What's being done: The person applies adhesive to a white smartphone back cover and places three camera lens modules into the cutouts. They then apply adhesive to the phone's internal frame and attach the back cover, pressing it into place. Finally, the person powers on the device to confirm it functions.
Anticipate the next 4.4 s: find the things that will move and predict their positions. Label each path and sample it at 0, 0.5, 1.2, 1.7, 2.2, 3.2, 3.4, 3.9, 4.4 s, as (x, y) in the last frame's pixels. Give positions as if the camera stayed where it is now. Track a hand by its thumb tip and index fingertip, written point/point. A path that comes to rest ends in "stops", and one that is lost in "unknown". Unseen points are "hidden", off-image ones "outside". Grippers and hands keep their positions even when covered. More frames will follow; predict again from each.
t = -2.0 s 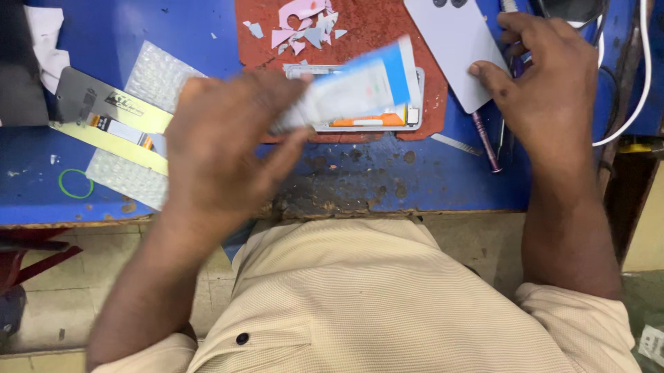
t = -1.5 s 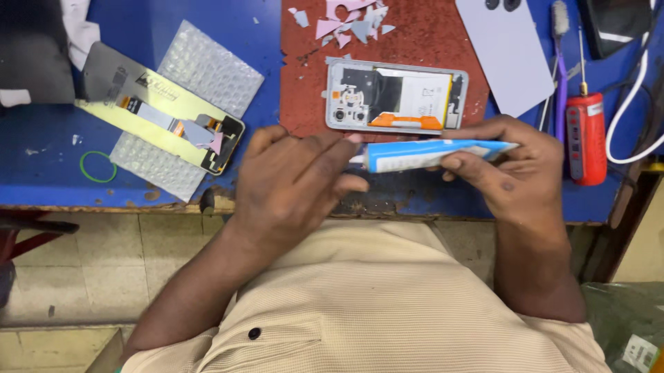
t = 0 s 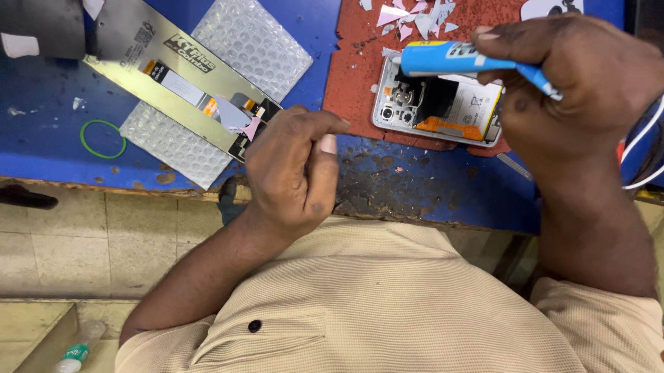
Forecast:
blue and white glue tube: (472, 60) (474, 62) (506, 64) (534, 74) (561, 87) (579, 105) (574, 118) (564, 154) (556, 159)
left hand: (322, 136)/(335, 129) (308, 147)/(340, 125) (305, 135)/(334, 120) (300, 135)/(330, 119) (295, 127)/(324, 119) (298, 123)/(325, 120) stops
right hand: (511, 46)/(513, 52) (523, 43)/(519, 48) (558, 56)/(550, 59) (584, 69)/(572, 72) (616, 87)/(603, 91) (626, 108)/(611, 113) (621, 117)/(605, 124) (601, 137)/(593, 156) (591, 148)/(584, 164)

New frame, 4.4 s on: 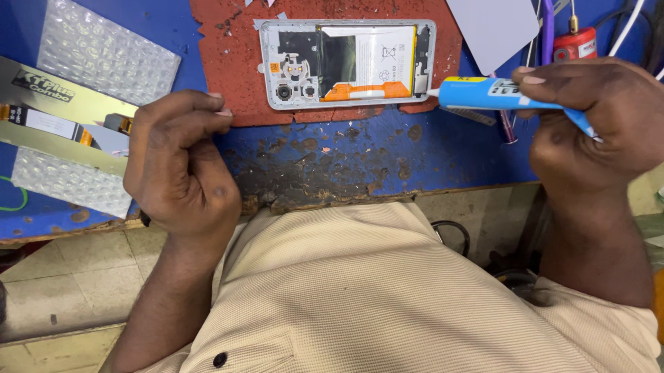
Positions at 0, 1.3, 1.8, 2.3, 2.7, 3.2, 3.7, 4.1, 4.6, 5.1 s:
blue and white glue tube: (508, 95) (447, 98) (418, 94) (388, 89) (367, 88) (363, 88) (363, 56) (365, 26) (370, 2) (413, 32)
small white glue cap: hidden hidden hidden hidden hidden hidden hidden hidden (185, 126) (190, 87)
left hand: (195, 125)/(217, 118) (200, 124)/(213, 120) (194, 117)/(204, 119) (187, 122)/(194, 116) (195, 123)/(199, 118) (197, 124)/(202, 124) (218, 129)/(202, 120) (192, 121)/(200, 109) (194, 127)/(190, 112) (196, 106)/(188, 88)
right hand: (547, 71)/(539, 93) (493, 70)/(480, 91) (464, 63)/(448, 81) (422, 57)/(411, 79) (413, 66)/(389, 77) (414, 69)/(382, 70) (410, 31)/(386, 32) outside outside (434, 42)/(435, 4)

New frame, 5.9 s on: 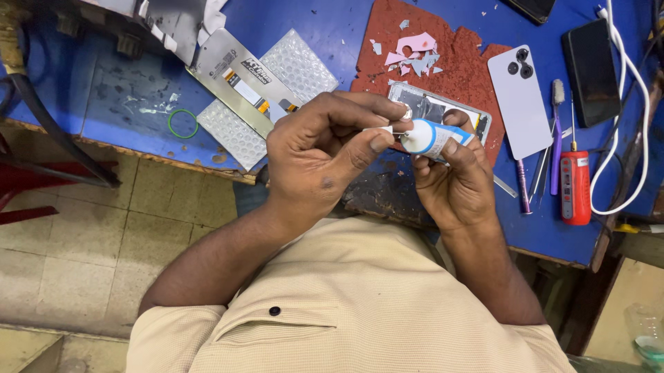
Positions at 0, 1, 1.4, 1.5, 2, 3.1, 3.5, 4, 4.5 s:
blue and white glue tube: (438, 139) (405, 150) (326, 17) (325, 15) hidden hidden hidden hidden hidden
small white glue cap: (384, 131) (320, 144) (354, 18) hidden hidden hidden hidden hidden hidden
lilac phone back cover: (520, 102) (520, 102) (506, 102) (504, 104) (561, 113) (432, 128) stops
left hand: (382, 138)/(375, 130) (378, 175)/(393, 128) (314, 45)/(313, 9) (307, 35)/(308, 8) (307, 64)/(323, 37) (372, 134)/(383, 114) (376, 129)/(395, 105) (374, 133)/(399, 100) (375, 134)/(397, 102)
right hand: (449, 140)/(448, 120) (434, 158)/(424, 133) (511, 121)/(551, 88) (506, 126)/(550, 90) (604, 109)/(566, 88) (439, 170)/(420, 139) (440, 166)/(415, 135) (440, 161)/(415, 136) (428, 165)/(414, 138)

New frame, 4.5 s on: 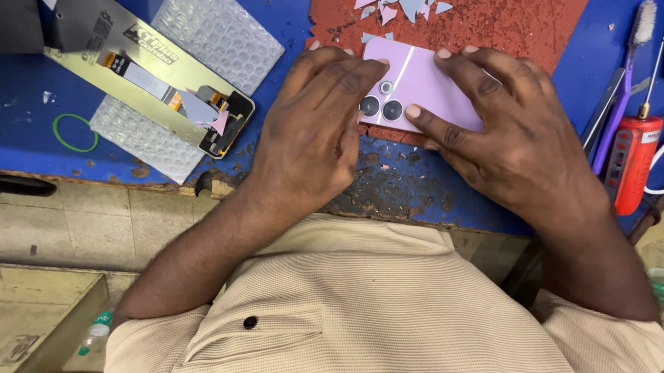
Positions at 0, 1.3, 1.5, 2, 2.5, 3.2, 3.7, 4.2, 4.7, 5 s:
lilac phone back cover: (434, 89) (428, 91) (429, 92) (435, 93) (444, 100) (460, 130) (519, 113) (508, 121) (457, 145) (446, 154)
smartphone body: (434, 91) (434, 91) (434, 91) (434, 91) (443, 95) (456, 120) (510, 103) (496, 107) (449, 127) (442, 135)
left hand: (350, 112)/(376, 69) (337, 138)/(371, 104) (342, 134)/(363, 109) (337, 124)/(360, 110) (353, 100)/(353, 49) (415, 65)/(406, 66) outside (410, 56)/(412, 22) (446, 133)/(443, 105) (449, 141)/(441, 112)
right hand: (425, 147)/(404, 115) (425, 141)/(400, 111) (422, 140)/(399, 112) (454, 137)/(459, 80) (461, 137)/(485, 57) (477, 130)/(493, 98) (534, 145)/(553, 106) (507, 160)/(524, 122) (453, 167)/(467, 113) (447, 171)/(455, 112)

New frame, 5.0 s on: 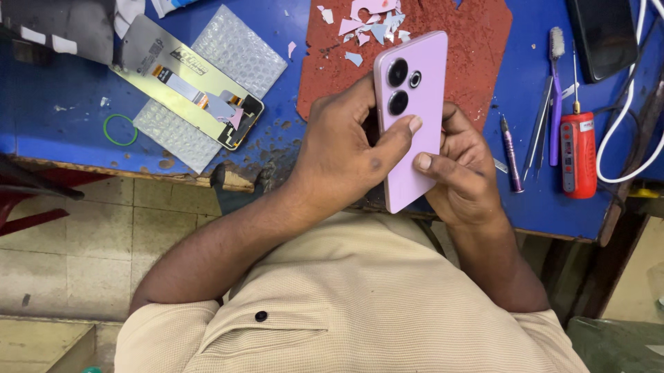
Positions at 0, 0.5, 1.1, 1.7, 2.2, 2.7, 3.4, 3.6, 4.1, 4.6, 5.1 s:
lilac phone back cover: (411, 119) (406, 127) (391, 135) (391, 140) (388, 139) (383, 147) (382, 147) (381, 146) (382, 148) (387, 145) (408, 164)
smartphone body: (411, 119) (406, 127) (391, 134) (390, 139) (387, 138) (382, 146) (381, 147) (380, 145) (381, 147) (386, 144) (406, 158)
left hand: (416, 121)/(408, 101) (396, 116)/(400, 108) (367, 94)/(368, 95) (313, 61)/(334, 53) (348, 116)/(359, 81) (345, 125)/(356, 102) (341, 125)/(354, 103) (334, 110)/(354, 95) (318, 94)/(353, 80) (356, 127)/(359, 115) (368, 173)/(381, 141)
right hand: (423, 159)/(425, 113) (409, 165)/(423, 122) (398, 174)/(413, 129) (401, 177)/(411, 132) (395, 179)/(418, 141) (393, 184)/(417, 150) (391, 185)/(415, 152) (390, 185)/(413, 148) (398, 185)/(401, 137) (396, 181)/(415, 143) (406, 173)/(425, 151)

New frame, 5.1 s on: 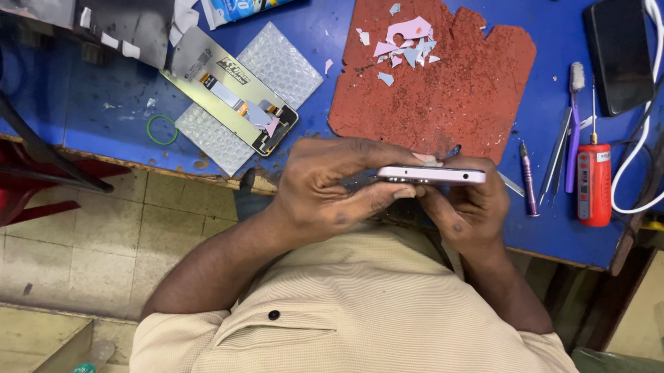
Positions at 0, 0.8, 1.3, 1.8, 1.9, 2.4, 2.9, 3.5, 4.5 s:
lilac phone back cover: (432, 181) (407, 158) (408, 153) (382, 122) (377, 122) (367, 120) (405, 105) hidden hidden
smartphone body: (432, 175) (407, 158) (408, 153) (382, 122) (377, 122) (367, 120) (405, 105) (373, 131) (380, 128)
left hand: (398, 187)/(413, 157) (393, 137)/(386, 130) (361, 128)/(377, 109) (344, 100)/(349, 89) (336, 100)/(342, 87) (342, 130)/(323, 103) (373, 126)/(349, 78) (374, 126)/(374, 96) (390, 126)/(388, 99)
right hand: (425, 189)/(446, 170) (418, 189)/(422, 149) (428, 187)/(424, 145) (418, 177)/(426, 135) (415, 176)/(425, 137) (404, 183)/(416, 147) (429, 160)/(446, 143) (411, 172)/(432, 123) (413, 171)/(436, 125)

